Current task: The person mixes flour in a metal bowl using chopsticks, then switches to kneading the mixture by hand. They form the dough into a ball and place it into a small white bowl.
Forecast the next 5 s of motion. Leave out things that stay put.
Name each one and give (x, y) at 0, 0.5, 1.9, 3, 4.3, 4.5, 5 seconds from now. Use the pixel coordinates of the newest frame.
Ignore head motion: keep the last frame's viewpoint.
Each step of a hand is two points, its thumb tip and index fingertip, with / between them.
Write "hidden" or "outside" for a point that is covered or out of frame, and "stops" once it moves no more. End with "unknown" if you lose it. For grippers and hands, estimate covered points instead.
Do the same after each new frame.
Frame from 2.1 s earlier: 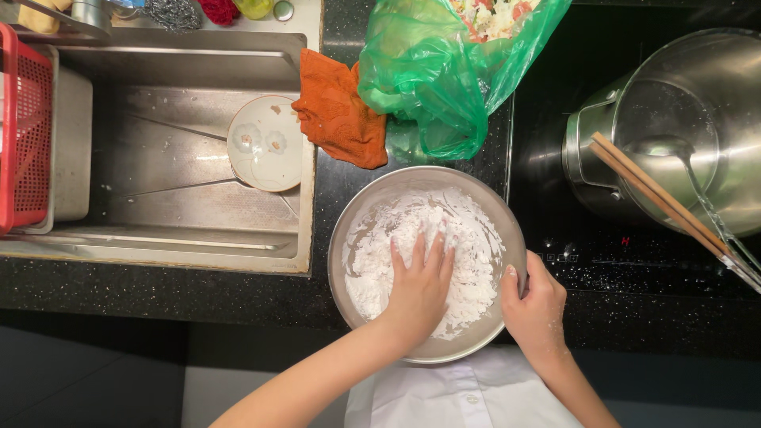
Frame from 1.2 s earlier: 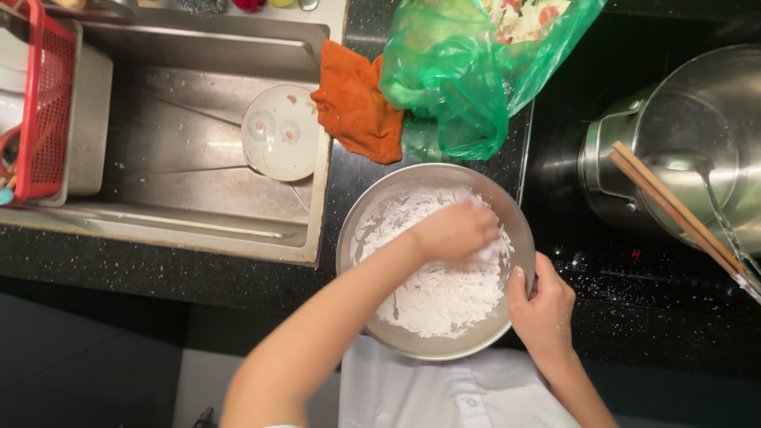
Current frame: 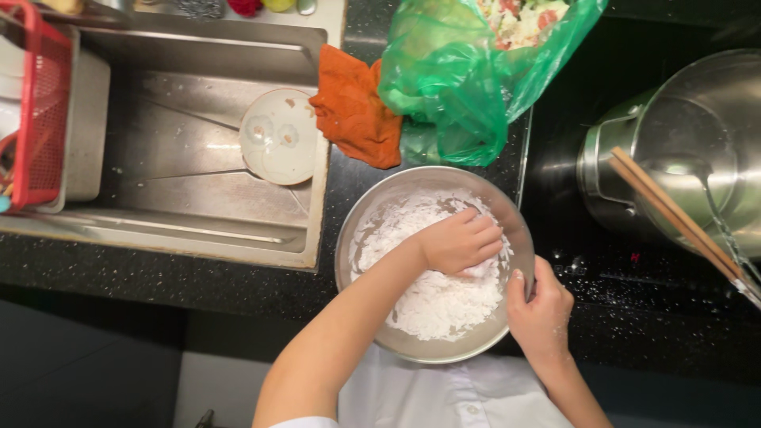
white flour dough: (435, 271) (432, 268) (434, 269) (444, 255) (443, 264) (441, 258) (440, 251)
left hand: (474, 277)/(493, 244) (469, 286)/(477, 251) (469, 281)/(493, 253) (426, 318)/(430, 256) (455, 233)/(455, 206) (433, 249)/(395, 209) (447, 256)/(451, 236)
right hand: (517, 271)/(521, 256) (516, 268)/(519, 252) (518, 275)/(521, 260) (524, 270)/(528, 257) (502, 299)/(546, 254) (515, 255)/(527, 222) (513, 261)/(515, 243)

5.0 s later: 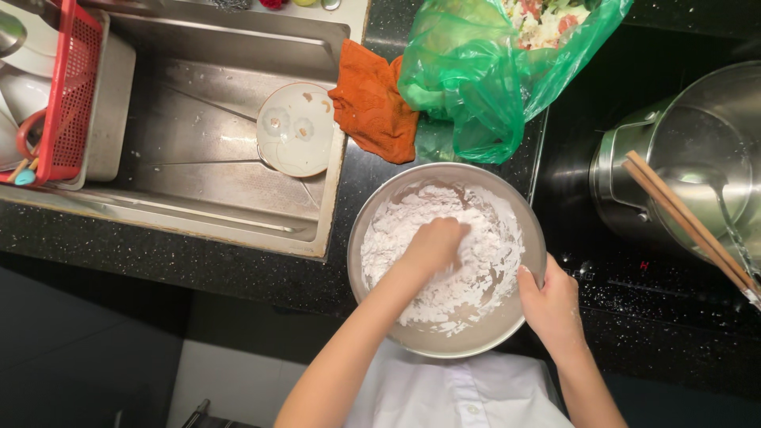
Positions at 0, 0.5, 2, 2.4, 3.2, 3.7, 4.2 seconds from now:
left hand: (454, 260)/(460, 240) (454, 326)/(440, 266) (471, 316)/(458, 270) (474, 304)/(467, 255) (426, 288)/(477, 264) (478, 256)/(470, 230) (468, 255)/(482, 227)
right hand: (522, 268)/(524, 250) (522, 264)/(524, 246) (503, 315)/(524, 278) (501, 317)/(523, 282) (500, 310)/(520, 277) stops

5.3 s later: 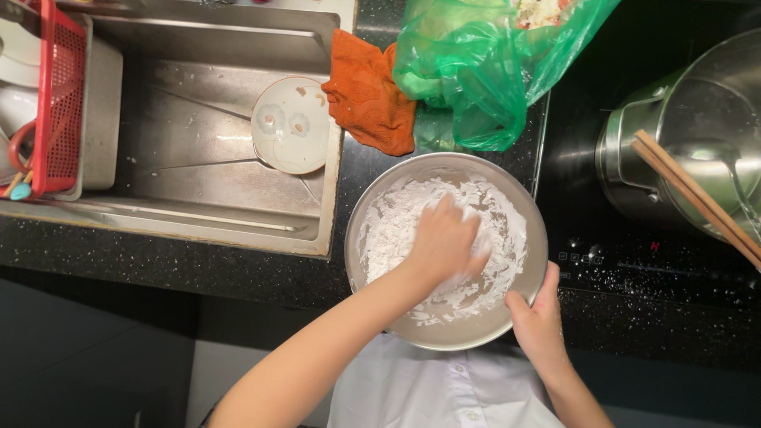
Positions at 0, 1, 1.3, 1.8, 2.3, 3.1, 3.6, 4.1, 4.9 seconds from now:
metal mixing bowl: (446, 251) (452, 252) (447, 245) (442, 254) (441, 256) (443, 255) (457, 249) (460, 243) (467, 251)
white flour dough: (438, 247) (459, 251) (453, 243) (441, 240) (440, 259) (441, 255) (458, 247) (459, 246) (468, 253)
left hand: (485, 250)/(470, 228) (462, 245)/(450, 193) (440, 222)/(439, 196) (439, 312)/(438, 275) (486, 246)/(473, 229) (473, 275)/(468, 244) (442, 265)/(462, 250) (502, 251)/(498, 221) (476, 249)/(493, 224)
right hand: (511, 291)/(527, 258) (501, 303)/(535, 271) (507, 284)/(514, 249) (508, 287)/(521, 243) (507, 285)/(519, 243) (508, 283)/(520, 239) (524, 282)/(539, 235) (526, 279)/(543, 234) (509, 306)/(539, 268)

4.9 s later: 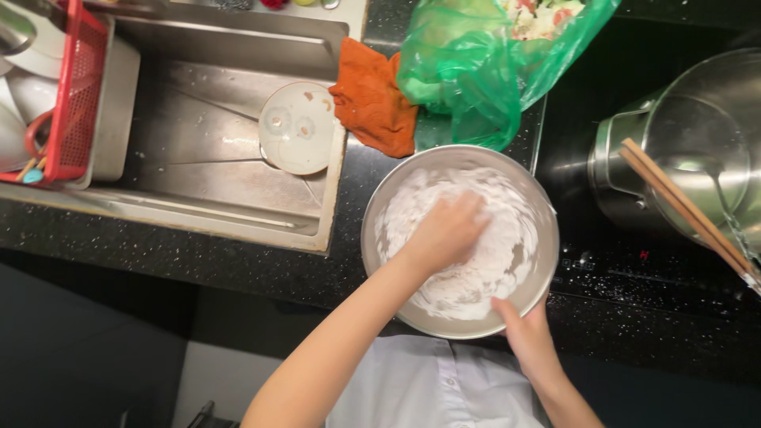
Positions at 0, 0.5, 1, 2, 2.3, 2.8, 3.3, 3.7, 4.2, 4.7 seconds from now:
metal mixing bowl: (460, 241) (458, 244) (451, 242) (446, 234) (450, 242) (450, 242) (450, 242) (450, 242) (450, 242) (451, 255)
white flour dough: (461, 245) (462, 245) (451, 236) (440, 240) (449, 243) (450, 238) (448, 237) (452, 234) (451, 251) (455, 249)
left hand: (469, 242)/(485, 217) (443, 214)/(458, 200) (457, 316)/(442, 274) (493, 243)/(489, 211) (434, 258)/(453, 199) (429, 236)/(444, 209) (427, 307)/(422, 282) (428, 288)/(424, 272) (421, 239)/(426, 231) (454, 303)/(444, 247)
right hand: (499, 297)/(529, 262) (500, 307)/(532, 270) (497, 300)/(525, 261) (514, 282)/(548, 250) (477, 259)/(489, 222) (462, 238)/(463, 212) (447, 301)/(441, 248) (459, 279)/(441, 245) (457, 250)/(466, 235) (473, 241)/(470, 220)

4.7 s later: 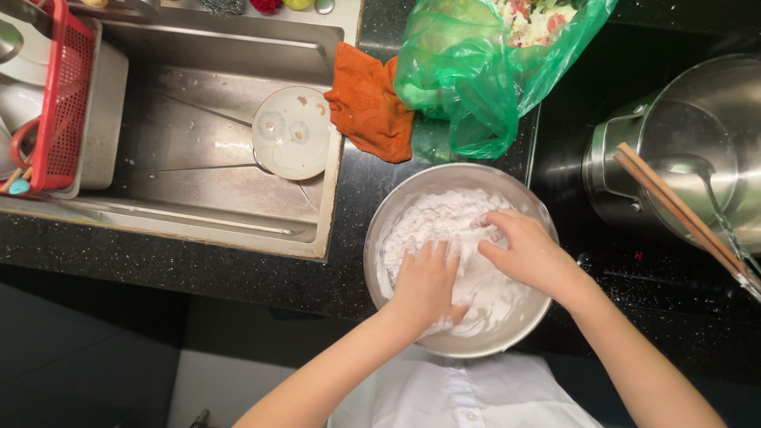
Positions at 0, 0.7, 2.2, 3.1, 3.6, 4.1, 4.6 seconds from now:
metal mixing bowl: (461, 259) (457, 265) (462, 270) (463, 265) (449, 263) (434, 267) (442, 267)
white flour dough: (464, 252) (451, 279) (450, 272) (452, 266) (447, 265) (441, 266) (436, 265)
left hand: (463, 305)/(453, 250) (479, 273)/(476, 259) (421, 275)/(434, 223) (431, 242)/(424, 193) (433, 208)/(425, 199) (418, 211)/(414, 203) (409, 212)/(409, 203)
right hand: (482, 244)/(478, 222) (466, 222)/(466, 209) (432, 280)/(428, 244) (455, 252)/(437, 219) (417, 270)/(414, 243) (390, 268)/(384, 231) (425, 262)/(425, 225)

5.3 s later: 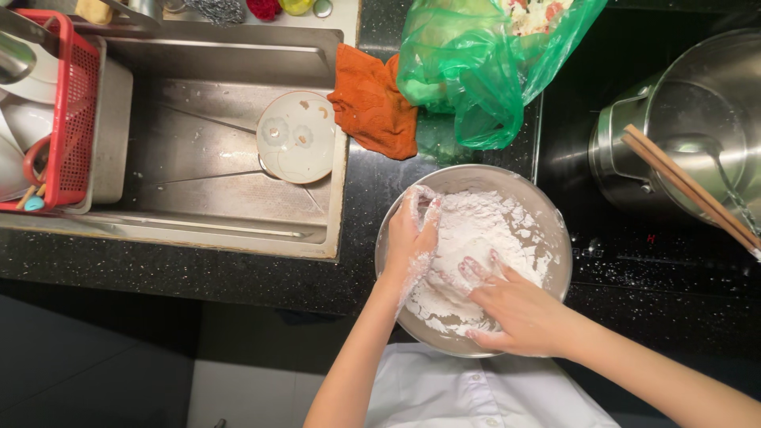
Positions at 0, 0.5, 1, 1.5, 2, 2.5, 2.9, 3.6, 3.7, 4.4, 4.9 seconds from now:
metal mixing bowl: (473, 260) (481, 254) (498, 253) (503, 249) (504, 257) (486, 264) stops
white flour dough: (473, 252) (468, 252) (472, 260) (481, 256) (490, 250) (467, 252) (464, 259) (486, 246) (482, 245) (485, 255) (488, 254)
left hand: (437, 204)/(433, 195) (507, 241)/(492, 211) (509, 253)/(508, 210) (501, 256)/(497, 235) (458, 273)/(489, 238) (458, 299)/(435, 297) (456, 236)/(451, 215) (452, 231)/(449, 220) (446, 235)/(433, 228) (439, 216)/(454, 211) (453, 211)/(426, 210)
right hand: (473, 335)/(470, 295) (518, 225)/(513, 205) (524, 225)/(515, 205) (523, 215)/(515, 202) (528, 212)/(521, 199) (483, 242)/(473, 224) (450, 291)/(460, 247) (480, 242)/(495, 223) (474, 232)/(495, 235) (526, 207)/(497, 212) (502, 228)/(482, 214)

